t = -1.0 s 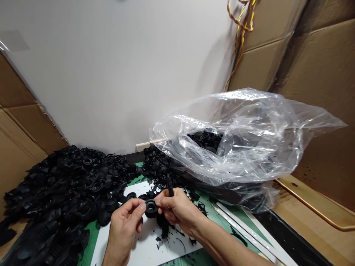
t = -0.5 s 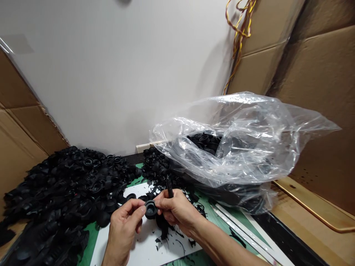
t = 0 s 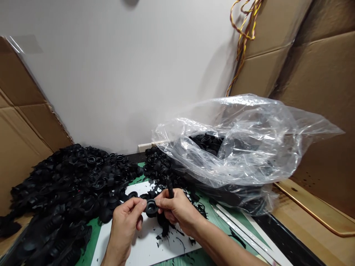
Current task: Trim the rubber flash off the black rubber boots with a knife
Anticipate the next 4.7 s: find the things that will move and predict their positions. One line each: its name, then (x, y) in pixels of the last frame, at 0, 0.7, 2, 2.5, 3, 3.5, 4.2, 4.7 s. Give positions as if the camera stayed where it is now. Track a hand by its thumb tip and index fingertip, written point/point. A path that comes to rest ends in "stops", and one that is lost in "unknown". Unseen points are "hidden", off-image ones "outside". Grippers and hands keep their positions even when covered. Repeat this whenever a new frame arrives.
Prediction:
black rubber boot: (151, 208) (152, 212) (156, 217) (158, 210) (158, 216) (157, 217) (157, 218) (155, 204)
black-handled trimming knife: (170, 190) (170, 191) (167, 195) (175, 187) (167, 198) (168, 198) (167, 198) (175, 187)
left hand: (147, 199)/(148, 208) (144, 208)/(150, 210) (149, 214)/(154, 216) (147, 198)/(150, 205) (154, 209)/(155, 218) (150, 219)/(158, 216) (149, 215)/(157, 214) (155, 210)/(153, 197)
right hand: (156, 202)/(159, 203) (158, 206)/(158, 207) (164, 210)/(161, 213) (163, 201)/(163, 203) (162, 212)/(162, 216) (163, 211)/(163, 217) (166, 209)/(165, 212) (159, 196)/(163, 201)

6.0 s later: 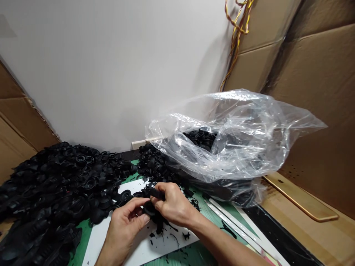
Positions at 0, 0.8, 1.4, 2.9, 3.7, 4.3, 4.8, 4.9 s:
black rubber boot: (150, 208) (149, 211) (147, 208) (144, 211) (145, 202) (145, 212) (148, 204) (147, 200)
black-handled trimming knife: (156, 194) (154, 195) (157, 190) (152, 200) (161, 191) (156, 195) (160, 192) (162, 190)
left hand: (150, 215)/(151, 201) (150, 218)/(152, 203) (149, 212)/(152, 201) (140, 207)/(144, 212) (143, 203)/(141, 205) (145, 205)/(142, 211) (141, 212)/(143, 199) (142, 206)/(141, 198)
right hand: (155, 201)/(157, 203) (151, 202)/(154, 205) (151, 203)/(151, 201) (144, 209)/(150, 213) (150, 192)/(155, 202) (148, 204)/(150, 213) (155, 194)/(160, 203) (156, 191)/(160, 200)

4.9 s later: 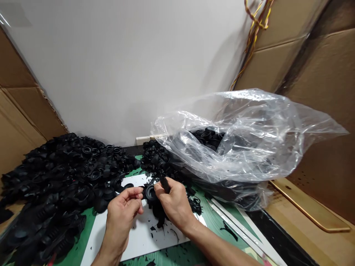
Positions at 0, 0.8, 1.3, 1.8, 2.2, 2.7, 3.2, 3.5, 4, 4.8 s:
black rubber boot: (150, 193) (148, 195) (153, 205) (156, 197) (151, 205) (156, 197) (154, 195) (153, 197) (151, 203) (153, 202)
black-handled trimming knife: (165, 185) (164, 186) (161, 198) (169, 187) (158, 198) (170, 186) (170, 185) (167, 197) (157, 214) (160, 211)
left hand: (145, 198)/(144, 191) (143, 194)/(143, 193) (140, 203)/(147, 212) (143, 198)/(141, 209) (145, 198)/(150, 204) (137, 190)/(137, 206) (154, 200)/(153, 188) (154, 202)/(152, 190) (155, 203)/(159, 196) (154, 202)/(154, 195)
right hand: (159, 185)/(163, 194) (149, 187)/(149, 192) (162, 199)/(157, 205) (162, 188)/(160, 198) (157, 199)/(158, 208) (162, 187)/(163, 199) (157, 186)/(154, 194) (161, 190)/(155, 191) (162, 196)/(156, 201) (160, 196)/(153, 197)

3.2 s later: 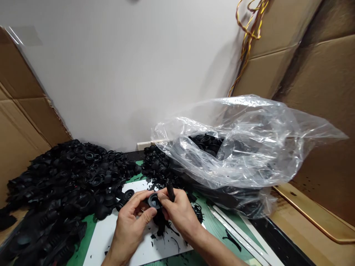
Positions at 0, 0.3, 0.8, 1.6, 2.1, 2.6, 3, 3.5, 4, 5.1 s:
black rubber boot: (155, 202) (153, 203) (152, 210) (153, 209) (154, 209) (153, 209) (153, 207) stops
black-handled trimming knife: (170, 191) (167, 204) (158, 221) (161, 218) (161, 216) (161, 219) (159, 213) (163, 214) (152, 217) (152, 218)
left hand: (154, 207)/(154, 194) (154, 209)/(152, 197) (156, 210)/(160, 202) (154, 209)/(154, 202) (154, 211)/(156, 208) (153, 209)/(153, 202) (154, 210)/(154, 203) (149, 204)/(151, 198) (154, 209)/(153, 202) (154, 206)/(153, 198)
right hand: (157, 193)/(154, 200) (161, 196)/(155, 197) (162, 203)/(157, 208) (160, 202)/(153, 204) (164, 201)/(162, 206) (160, 202)/(154, 205) (163, 203)/(161, 206) (160, 200)/(156, 202) (161, 204)/(158, 208) (160, 198)/(157, 206)

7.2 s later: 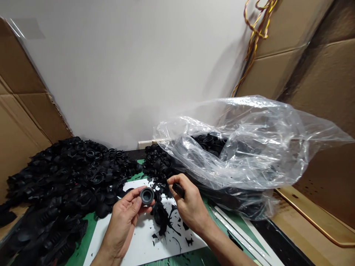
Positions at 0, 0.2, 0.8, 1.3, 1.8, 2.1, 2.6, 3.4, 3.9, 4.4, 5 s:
black-handled trimming knife: (178, 190) (177, 191) (177, 190) (164, 213) (151, 233) (150, 227) (180, 190) (149, 234) (174, 195) (159, 224) (165, 205)
left hand: (144, 194)/(146, 188) (144, 195)/(146, 189) (145, 199)/(144, 190) (144, 197)/(144, 190) (151, 200)/(149, 194) (149, 199)/(150, 193) (143, 196)/(147, 190) (148, 197)/(150, 192) (146, 195)/(150, 193) stops
right hand: (174, 188)/(169, 187) (171, 187)/(176, 193) (169, 186)/(172, 194) (164, 204)/(151, 204) (159, 210)/(154, 217) (157, 207)/(156, 213) (177, 187)/(175, 191) (153, 209)/(153, 218) (174, 192)/(171, 195) (158, 206)/(151, 208) (167, 194)/(165, 198)

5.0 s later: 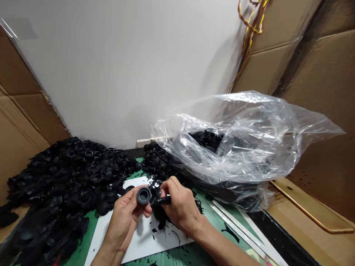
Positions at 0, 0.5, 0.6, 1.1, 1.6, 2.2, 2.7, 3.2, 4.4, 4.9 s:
black rubber boot: (144, 196) (142, 195) (142, 195) (146, 194) (142, 196) (139, 195) (142, 195) (141, 195) (161, 187) hidden
black-handled trimming knife: (163, 200) (169, 192) (167, 195) (149, 218) (166, 192) (168, 190) (168, 189) (167, 191) hidden hidden
left hand: (143, 191)/(149, 188) (142, 190)/(146, 187) (141, 190)/(147, 188) (143, 190)/(146, 187) (143, 189)/(148, 189) (140, 190)/(146, 195) (139, 188)/(145, 188) (139, 189)/(145, 189) (168, 186)/(168, 177) (207, 138)/(208, 131)
right hand: (166, 190)/(163, 194) (166, 185)/(169, 193) (164, 188)/(165, 195) (154, 203)/(150, 207) (170, 188)/(166, 189) (170, 187)/(169, 190) (172, 188)/(168, 190) (171, 188)/(167, 191) (169, 188)/(161, 184) (172, 194)/(167, 198)

